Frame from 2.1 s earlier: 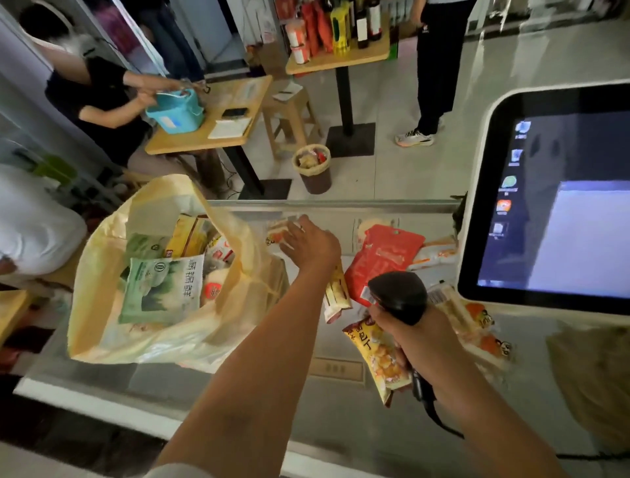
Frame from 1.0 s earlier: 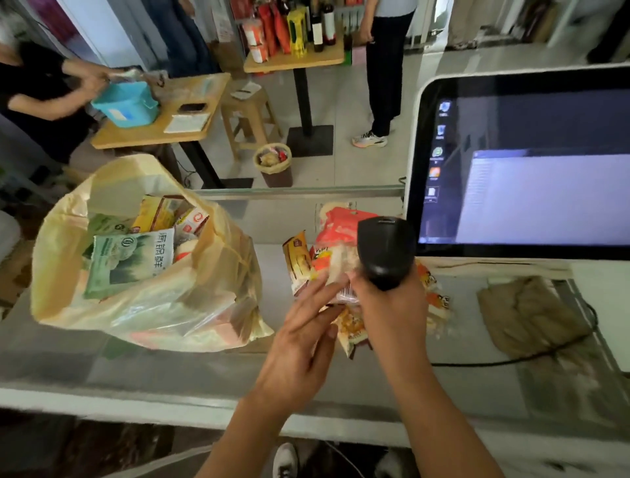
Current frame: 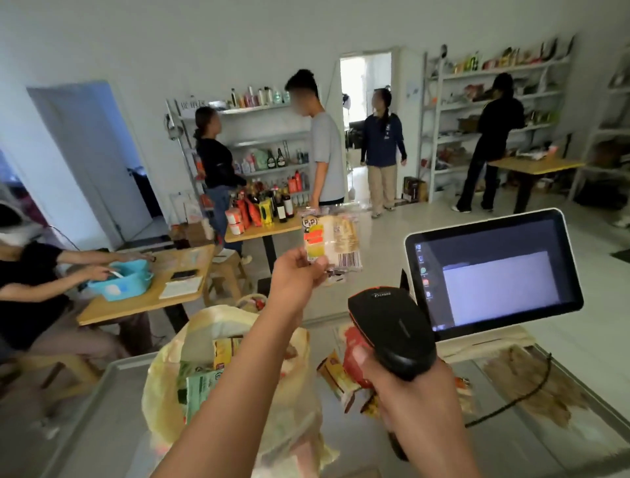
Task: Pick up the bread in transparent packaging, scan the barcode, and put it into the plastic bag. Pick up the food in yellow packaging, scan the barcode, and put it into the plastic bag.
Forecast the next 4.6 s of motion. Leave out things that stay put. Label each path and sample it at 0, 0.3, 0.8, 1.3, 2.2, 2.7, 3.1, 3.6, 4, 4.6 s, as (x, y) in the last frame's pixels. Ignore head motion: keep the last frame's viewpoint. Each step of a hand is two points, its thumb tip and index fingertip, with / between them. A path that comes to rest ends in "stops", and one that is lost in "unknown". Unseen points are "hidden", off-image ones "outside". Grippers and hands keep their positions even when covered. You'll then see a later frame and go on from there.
black barcode scanner: (393, 333) (387, 324) (406, 324) (401, 320) (330, 336) (434, 316) (479, 377) (497, 390) (475, 363) (425, 380)
bread in transparent wrapper: (332, 242) (326, 234) (332, 237) (316, 245) (245, 376) (236, 377) stops
yellow snack packet: (371, 405) (371, 405) (371, 405) (371, 405) (371, 405) (371, 405) (371, 405) (413, 413) (391, 354) (342, 307)
left hand: (323, 262)/(327, 254) (317, 253)/(320, 245) (321, 256)/(323, 245) (307, 266)/(308, 255) (237, 376)/(248, 375) (352, 334)/(370, 328) (388, 419)/(411, 402) (425, 413)/(415, 390) (372, 329)/(394, 337) (350, 276)/(338, 294)
right hand: (350, 357)/(369, 351) (351, 347)/(374, 330) (368, 346)/(388, 347) (362, 340)/(380, 338) (306, 352)/(311, 357) (402, 327)/(406, 329) (449, 381)/(451, 395) (467, 396)/(469, 409) (446, 373)/(448, 385) (393, 417)/(410, 404)

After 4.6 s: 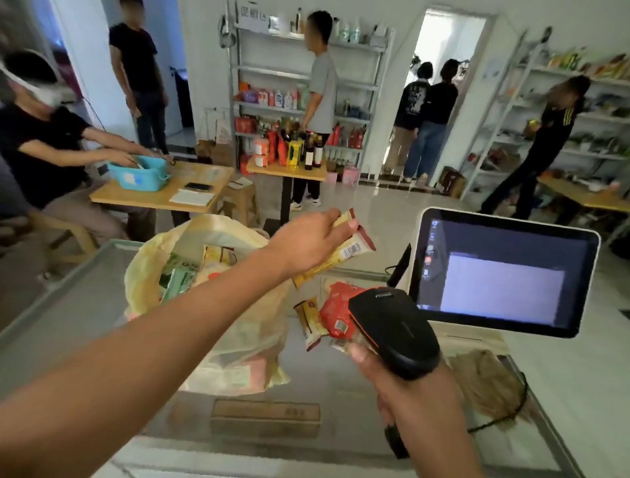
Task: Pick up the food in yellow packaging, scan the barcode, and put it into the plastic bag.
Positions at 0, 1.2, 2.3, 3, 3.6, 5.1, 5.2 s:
black barcode scanner: (395, 333) (372, 328) (349, 327) (403, 286) (422, 350) (456, 317) (450, 317)
yellow snack packet: (337, 250) (321, 248) (261, 277) stops
yellow snack packet: (311, 323) (311, 323) (311, 323) (311, 323) (311, 323) (383, 307) (394, 321)
left hand: (356, 220)/(337, 236) (339, 220)/(322, 233) (264, 259)/(264, 259) (355, 280)/(358, 285) (330, 324)/(294, 323) (364, 272)/(392, 292) (378, 273)/(407, 300)
right hand: (350, 352)/(370, 351) (336, 341)/(364, 337) (313, 346)/(331, 331) (369, 295)/(379, 310) (397, 360)/(404, 373) (430, 325)/(436, 307) (423, 326)/(433, 304)

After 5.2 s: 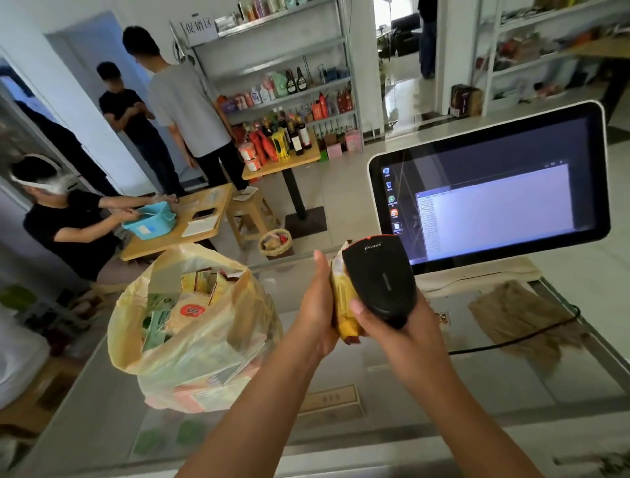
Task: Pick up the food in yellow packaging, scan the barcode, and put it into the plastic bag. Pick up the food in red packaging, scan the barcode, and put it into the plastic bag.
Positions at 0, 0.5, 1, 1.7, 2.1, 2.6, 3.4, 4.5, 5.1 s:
black barcode scanner: (379, 281) (359, 290) (368, 288) (372, 289) (350, 282) (226, 290) (206, 285) (308, 262) (389, 312)
yellow snack packet: (345, 298) (307, 217) (320, 219) (322, 227) (280, 222) (135, 281) (201, 303) stops
left hand: (318, 253)/(365, 268) (314, 195)/(296, 211) (328, 195)/(314, 209) (326, 204)/(312, 215) (283, 198)/(267, 207) (121, 258)/(118, 261) (151, 289)/(124, 263) (281, 270)/(289, 273) (341, 290)/(316, 282)
right hand: (342, 303)/(365, 271) (328, 325)/(349, 314) (343, 318)/(359, 310) (348, 320)/(360, 306) (319, 311)/(335, 304) (194, 318)/(211, 296) (191, 307)/(200, 289) (283, 277)/(295, 282) (366, 322)/(372, 339)

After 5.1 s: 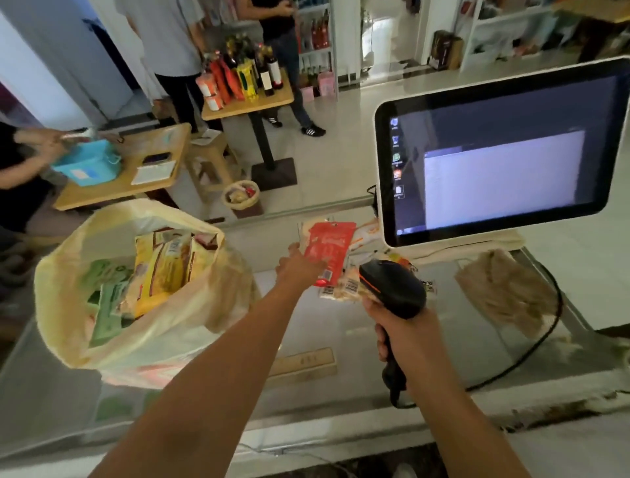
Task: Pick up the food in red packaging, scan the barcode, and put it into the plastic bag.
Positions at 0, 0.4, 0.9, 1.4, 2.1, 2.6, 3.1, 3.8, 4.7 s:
black barcode scanner: (393, 290) (386, 289) (378, 258) (391, 177) (358, 208) (394, 194) (343, 221) (350, 227) (184, 258)
red snack pouch: (329, 251) (326, 251) (304, 216) (296, 162) (266, 174) (281, 124) (265, 75) (264, 71) outside
left hand: (327, 256)/(297, 247) (334, 269)/(308, 266) (327, 235)/(305, 226) (339, 219)/(309, 176) (251, 139)/(288, 169) (316, 110)/(294, 118) (293, 73)/(270, 71) (291, 65)/(265, 56) (9, 172)/(3, 157)
right hand: (366, 300)/(372, 318) (361, 302)/(372, 321) (340, 269)/(356, 270) (334, 214)/(356, 188) (307, 252)/(334, 209) (340, 226)/(356, 209) (294, 249)/(317, 244) (304, 259)/(323, 251) (161, 301)/(181, 304)

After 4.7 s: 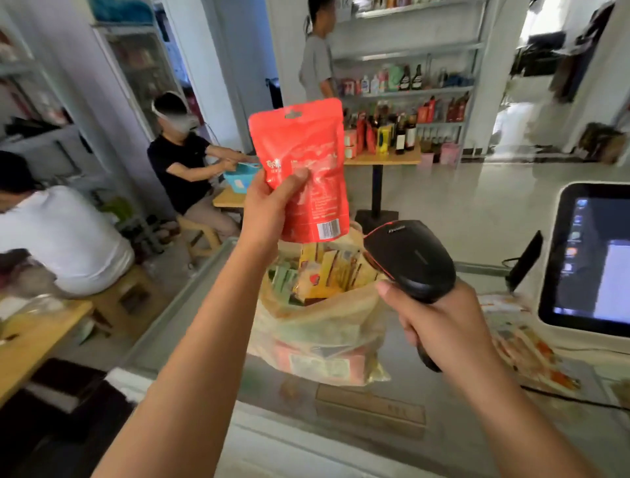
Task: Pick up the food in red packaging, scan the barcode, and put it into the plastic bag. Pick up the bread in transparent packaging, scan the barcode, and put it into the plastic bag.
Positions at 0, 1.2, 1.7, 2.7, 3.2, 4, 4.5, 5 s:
black barcode scanner: (409, 261) (406, 244) (395, 249) (574, 374) (571, 369) (528, 304) (567, 311) (559, 331)
red snack pouch: (302, 171) (287, 276) (281, 273) stops
bread in transparent wrapper: (466, 337) (466, 337) (466, 337) (466, 337) (474, 336) (468, 342) (483, 310) (480, 222)
left hand: (306, 175)/(298, 165) (311, 279)/(309, 268) (339, 260)/(354, 256) (485, 343)/(460, 336) (443, 329)/(443, 336) (458, 326)/(455, 312) (479, 305)/(476, 296) (480, 230)/(469, 224)
right hand: (380, 287)/(395, 295) (387, 279)/(392, 265) (376, 269)/(384, 260) (538, 382)/(553, 407) (535, 377)/(543, 390) (491, 328)/(509, 311) (521, 324)/(546, 314) (509, 339)/(522, 345)

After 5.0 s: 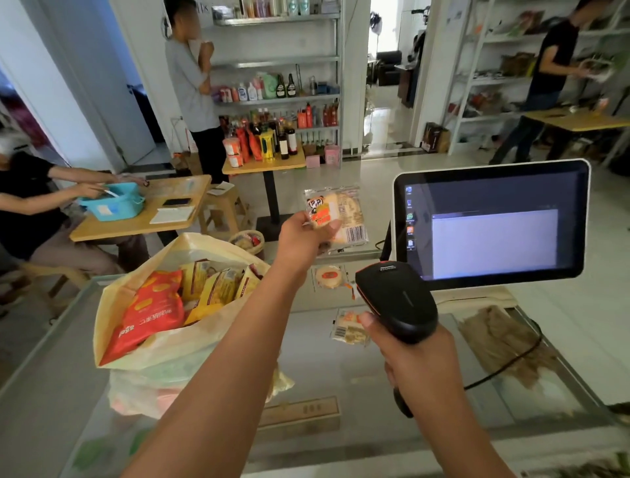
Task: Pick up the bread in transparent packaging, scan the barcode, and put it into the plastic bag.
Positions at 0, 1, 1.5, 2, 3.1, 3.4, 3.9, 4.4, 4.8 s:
black barcode scanner: (397, 302) (362, 283) (296, 285) (336, 272) (510, 378) (504, 372) (465, 324) (349, 261) (334, 262)
bread in transparent wrapper: (336, 217) (281, 198) (183, 289) (162, 293) (162, 293) (162, 293) (162, 293) (162, 293) hidden
bread in transparent wrapper: (398, 314) (398, 314) (398, 314) (398, 314) (398, 314) (398, 314) (385, 318) (289, 184) (273, 181)
left hand: (337, 225)/(329, 220) (272, 212)/(263, 205) (177, 316)/(191, 304) (254, 258)/(278, 245) (424, 345)/(435, 326) (430, 343)/(428, 326) (387, 318)/(385, 305) (284, 175)/(281, 178) (267, 169)/(264, 166)
right hand: (363, 320)/(375, 322) (329, 306)/(342, 312) (265, 312)/(280, 322) (304, 293)/(314, 301) (479, 381)/(482, 388) (476, 374)/(479, 381) (438, 329)/(437, 345) (312, 286)/(326, 292) (296, 288)/(312, 283)

